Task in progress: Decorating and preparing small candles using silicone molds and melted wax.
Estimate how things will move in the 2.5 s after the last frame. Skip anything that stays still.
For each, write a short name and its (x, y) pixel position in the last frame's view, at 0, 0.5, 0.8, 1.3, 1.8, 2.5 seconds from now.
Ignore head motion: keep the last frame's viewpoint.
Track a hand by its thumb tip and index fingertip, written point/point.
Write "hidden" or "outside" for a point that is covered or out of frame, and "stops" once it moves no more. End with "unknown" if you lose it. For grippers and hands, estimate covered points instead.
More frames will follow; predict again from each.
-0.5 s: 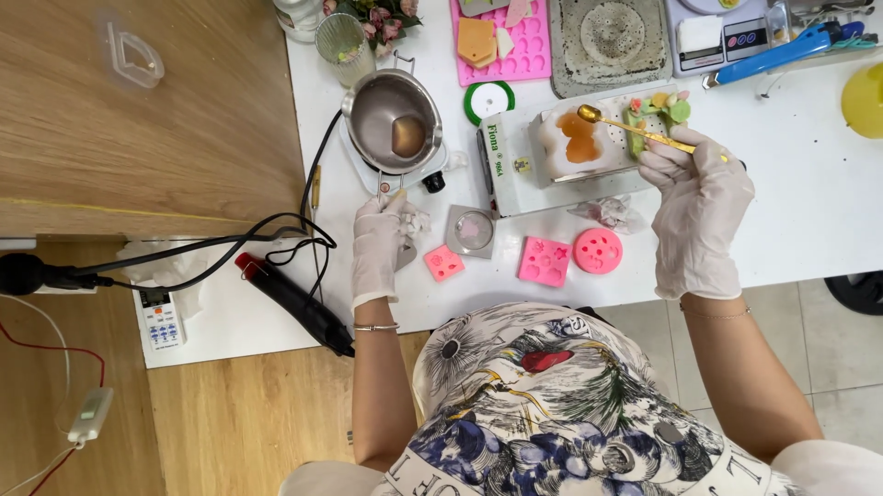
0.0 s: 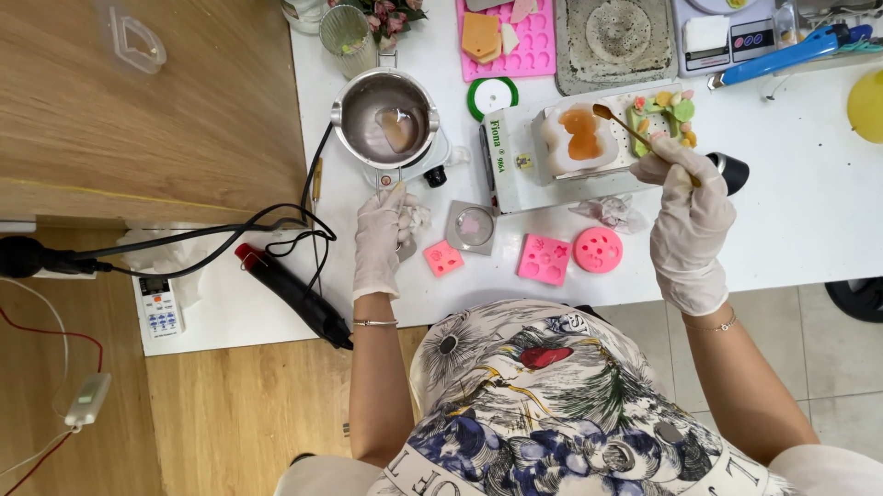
gold metal spoon: (643, 139) (629, 143) (634, 147) (470, 134) (458, 123) (461, 109)
right hand: (682, 162)/(667, 150) (654, 176)/(646, 155) (660, 180)/(655, 158) (506, 134)/(488, 126) (489, 107)/(470, 111) (518, 97)/(493, 99)

